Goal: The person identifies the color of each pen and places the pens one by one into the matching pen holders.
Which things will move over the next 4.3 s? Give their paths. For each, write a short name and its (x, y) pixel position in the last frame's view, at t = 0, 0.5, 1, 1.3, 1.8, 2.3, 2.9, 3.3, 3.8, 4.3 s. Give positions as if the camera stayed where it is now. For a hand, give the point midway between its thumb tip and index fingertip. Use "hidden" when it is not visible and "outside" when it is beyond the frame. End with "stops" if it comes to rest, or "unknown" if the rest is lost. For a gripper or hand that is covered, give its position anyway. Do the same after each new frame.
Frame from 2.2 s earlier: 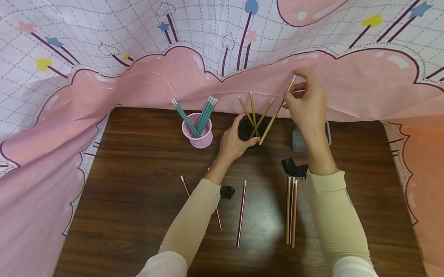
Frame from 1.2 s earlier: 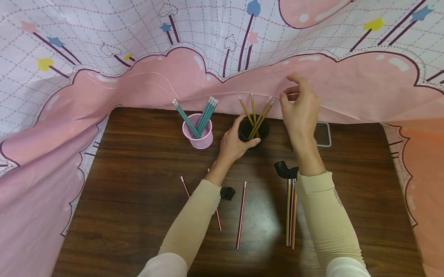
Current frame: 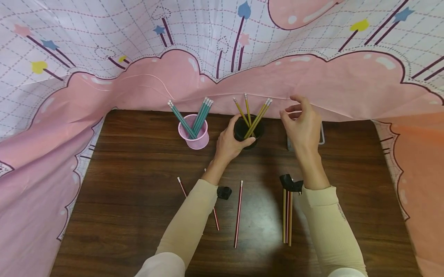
right hand: (288, 104) (290, 113) (292, 121) (293, 127) (294, 134) (296, 143) (295, 153) (295, 159) (291, 168) (289, 175)

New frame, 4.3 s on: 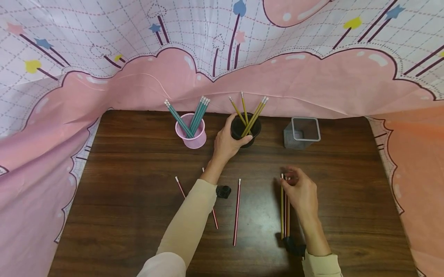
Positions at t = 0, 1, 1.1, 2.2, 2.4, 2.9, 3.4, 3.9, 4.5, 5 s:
yellow pencil: (282, 206) (279, 205) (279, 205) (276, 204) (275, 206) (274, 201) (276, 192) (277, 189) (278, 182) (278, 176)
right hand: (286, 173) (280, 176) (280, 176) (278, 179) (279, 178) (281, 173) (285, 164) (287, 161) (288, 153) (288, 148)

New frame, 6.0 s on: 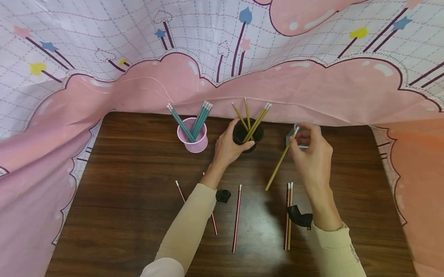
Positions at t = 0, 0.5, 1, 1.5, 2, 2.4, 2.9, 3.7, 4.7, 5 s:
yellow pencil: (282, 158) (280, 150) (278, 142) (276, 132) (276, 123) (274, 114) (267, 111) (260, 122) stops
right hand: (296, 132) (294, 123) (293, 115) (290, 108) (290, 97) (288, 88) (279, 86) (274, 91) (291, 112) (294, 119)

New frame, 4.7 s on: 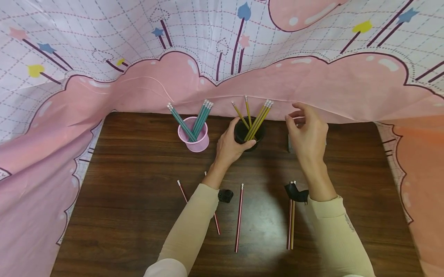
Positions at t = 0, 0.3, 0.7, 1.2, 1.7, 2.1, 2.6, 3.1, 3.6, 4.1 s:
right hand: (292, 110) (295, 117) (298, 127) (302, 141) (303, 157) (302, 169) (300, 179) (296, 182) (296, 183) (300, 181)

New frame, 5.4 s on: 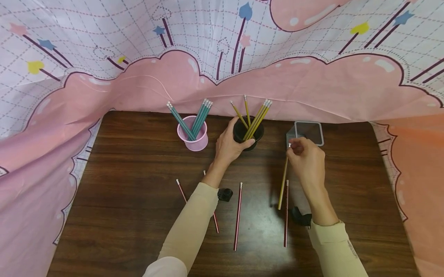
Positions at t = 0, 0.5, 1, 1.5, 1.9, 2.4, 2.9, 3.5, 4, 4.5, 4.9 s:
yellow pencil: (284, 177) (281, 165) (278, 151) (276, 143) (276, 131) (270, 124) (264, 112) (260, 110) (262, 119) stops
right hand: (293, 145) (289, 133) (286, 119) (283, 110) (282, 97) (276, 90) (270, 79) (267, 80) (271, 91) (282, 98) (289, 107)

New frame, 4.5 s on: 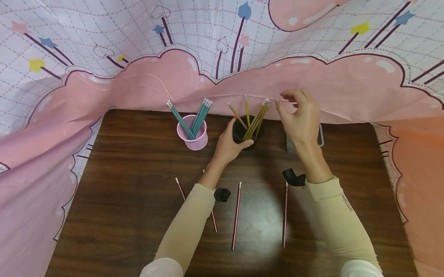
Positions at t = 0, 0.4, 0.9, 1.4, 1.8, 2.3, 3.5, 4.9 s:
red striped pencil: (181, 189) (181, 189) (181, 189) (181, 189) (181, 189) (181, 189) (187, 207) (188, 199)
left hand: (247, 128) (244, 128) (236, 135) (222, 141) (211, 147) (192, 154) (182, 183) (184, 171)
right hand: (282, 98) (289, 107) (301, 116) (310, 124) (310, 127) (311, 131) stops

